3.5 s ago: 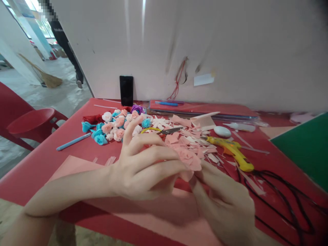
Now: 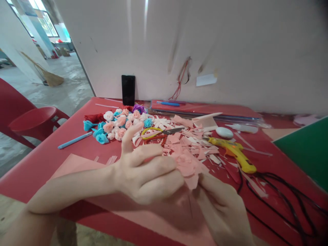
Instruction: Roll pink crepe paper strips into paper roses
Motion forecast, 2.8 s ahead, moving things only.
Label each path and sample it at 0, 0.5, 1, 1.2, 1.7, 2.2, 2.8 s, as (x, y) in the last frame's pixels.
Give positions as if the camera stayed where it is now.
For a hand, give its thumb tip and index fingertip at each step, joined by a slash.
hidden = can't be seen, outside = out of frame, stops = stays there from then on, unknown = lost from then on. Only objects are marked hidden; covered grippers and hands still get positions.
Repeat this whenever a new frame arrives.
pink crepe paper rose: (187, 169) (171, 202) (169, 211) (169, 209) (168, 206) (169, 203) (166, 195)
right hand: (190, 176)/(198, 202) (184, 190)/(173, 208) (177, 198)/(169, 216) (175, 196)/(167, 220) (175, 193)/(166, 211) (177, 189)/(170, 209) (170, 189)/(172, 215)

